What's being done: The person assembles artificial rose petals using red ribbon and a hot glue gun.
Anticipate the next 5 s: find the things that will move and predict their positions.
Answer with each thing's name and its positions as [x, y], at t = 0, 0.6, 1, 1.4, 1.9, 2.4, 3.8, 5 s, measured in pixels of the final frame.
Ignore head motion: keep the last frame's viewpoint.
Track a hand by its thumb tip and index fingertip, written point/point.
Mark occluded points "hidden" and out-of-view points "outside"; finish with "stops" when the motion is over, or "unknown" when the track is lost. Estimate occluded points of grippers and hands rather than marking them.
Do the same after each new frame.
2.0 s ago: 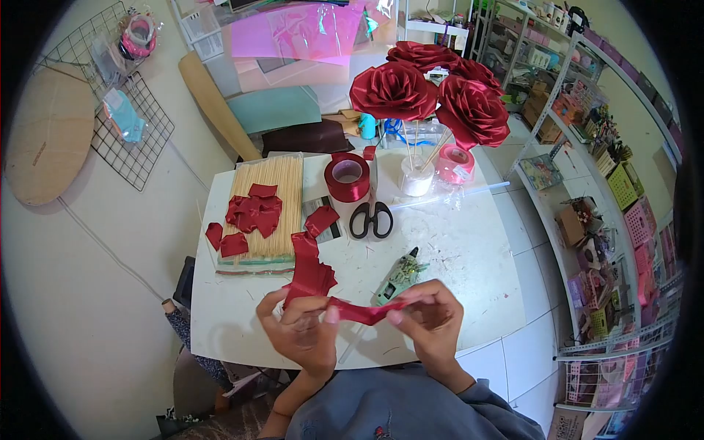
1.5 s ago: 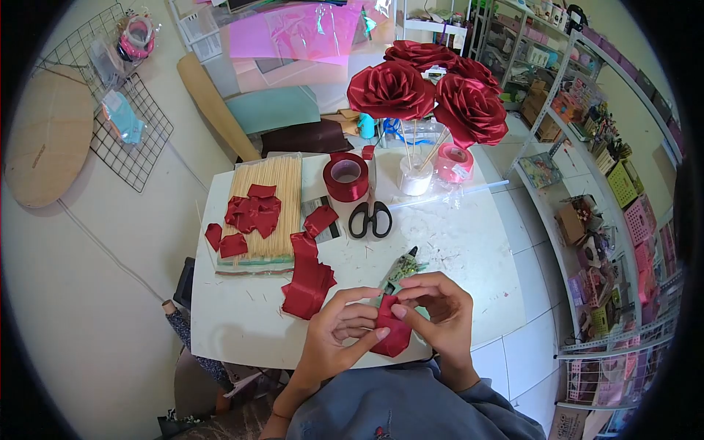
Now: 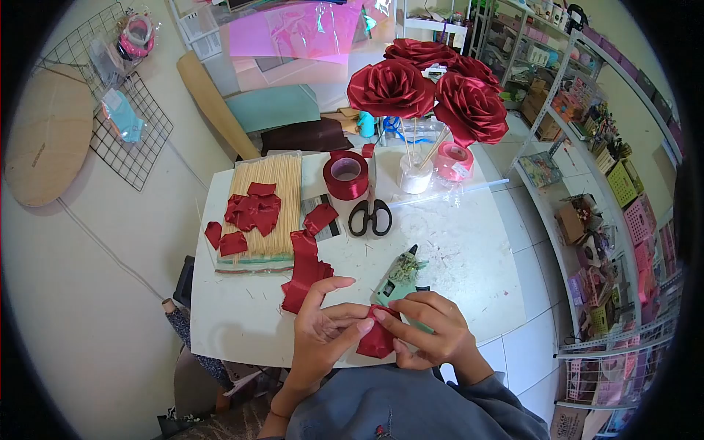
red satin ribbon petal: [377, 332] [369, 326] [371, 329] [339, 289] [386, 285] [377, 300] [285, 232] [285, 232]
red satin ribbon piece: hidden hidden hidden hidden hidden hidden [306, 288] [368, 280]
mint green hot glue gun: [399, 279] [399, 279] [399, 279] [399, 279] [399, 279] [399, 279] [467, 269] [427, 282]
left hand: [368, 322]/[348, 281] [364, 316]/[338, 301] [369, 327]/[331, 276] [336, 275]/[297, 267] [369, 272]/[331, 263] [366, 297]/[349, 260] [295, 270]/[283, 269] [366, 282]/[362, 248]
right hand: [401, 333]/[386, 314] [379, 320]/[386, 317] [383, 317]/[387, 317] [416, 295]/[411, 295] [373, 313]/[374, 293] [372, 324]/[372, 307] [441, 297]/[441, 278] [405, 314]/[406, 298]

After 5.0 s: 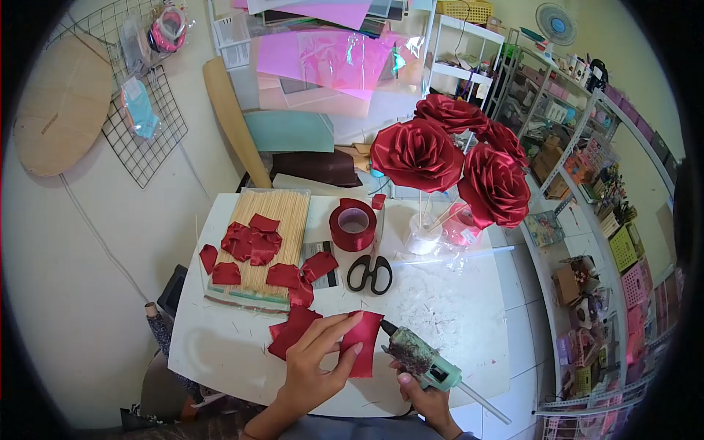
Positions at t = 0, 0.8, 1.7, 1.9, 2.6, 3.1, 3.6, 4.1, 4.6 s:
red satin ribbon piece: [360, 343] hidden [330, 315] [333, 316] [329, 317] [375, 348] [396, 369] [386, 374] [382, 376]
mint green hot glue gun: [419, 355] [420, 356] [399, 366] [399, 365] [417, 339] [408, 324] stops
right hand: [391, 377]/[394, 360] [391, 378]/[396, 364] [380, 384]/[385, 372] [379, 383]/[387, 372] [404, 364]/[423, 345] [435, 348]/[445, 331] [416, 356]/[424, 342] [414, 367]/[408, 356] [410, 375]/[394, 357]

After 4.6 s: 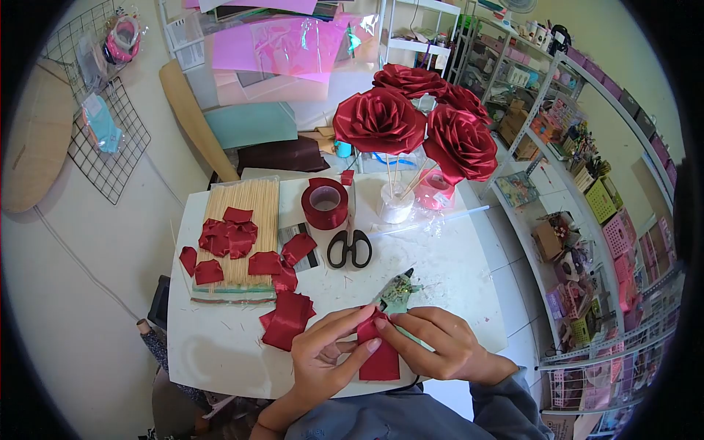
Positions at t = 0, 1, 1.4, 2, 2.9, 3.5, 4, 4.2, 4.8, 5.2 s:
red satin ribbon piece: [378, 346] [379, 342] [384, 339] [381, 335] [383, 334] [367, 318] [369, 314] [369, 311] stops
left hand: [376, 344]/[370, 305] [380, 339]/[378, 302] [384, 338]/[384, 300] [381, 338]/[380, 300] [385, 340]/[382, 299] [368, 331]/[345, 279] [370, 328]/[349, 280] stops
right hand: [407, 341]/[387, 324] [390, 326]/[401, 290] [393, 321]/[401, 291] [396, 318]/[397, 287] [390, 316]/[387, 318] [395, 338]/[381, 325] [389, 341]/[387, 326] [388, 336]/[390, 325] [387, 329]/[389, 316] [386, 327]/[394, 299]

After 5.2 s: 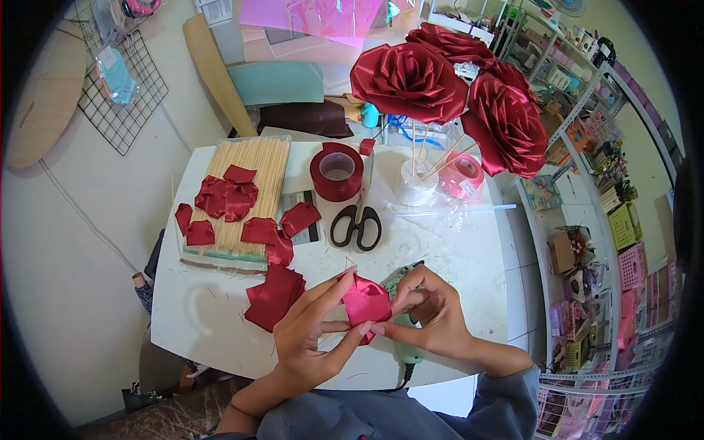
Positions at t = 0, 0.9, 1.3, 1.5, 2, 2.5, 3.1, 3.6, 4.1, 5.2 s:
red satin ribbon piece: [366, 306] [372, 298] [360, 329] [360, 329] [359, 327] [358, 314] [384, 309] [355, 306] [316, 298] [335, 302]
mint green hot glue gun: [397, 285] [397, 285] [397, 285] [397, 285] [397, 285] [397, 285] [397, 285] [397, 285] [420, 312] [395, 335]
left hand: [360, 324]/[348, 275] [351, 331]/[316, 269] [336, 314]/[314, 270] [334, 313]/[321, 279] [334, 314]/[327, 301] [333, 312]/[326, 298] [380, 351]/[368, 289] [347, 320]/[346, 286] [312, 306]/[301, 274] [331, 305]/[336, 283]
right hand: [381, 329]/[396, 299] [387, 313]/[377, 311] [372, 333]/[383, 338] [374, 334]/[385, 339] [373, 333]/[384, 337] [388, 314]/[387, 330] [400, 294]/[395, 291] [388, 331]/[426, 296] [413, 338]/[422, 313] [367, 357]/[371, 341]

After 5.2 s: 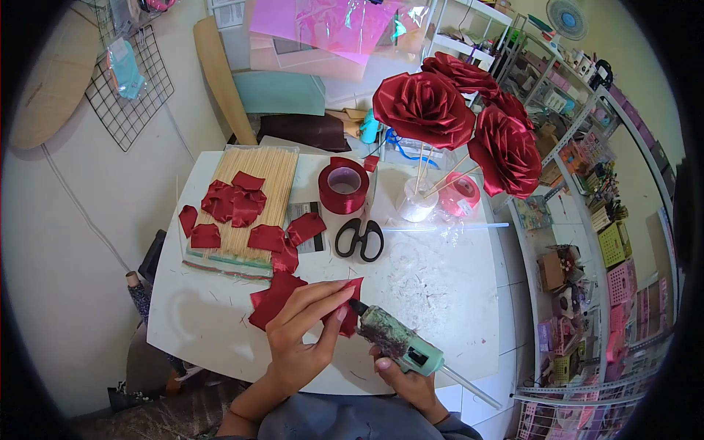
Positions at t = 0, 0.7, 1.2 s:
left hand: [340, 310]/[348, 289] [328, 306]/[327, 282] [326, 307]/[324, 281]

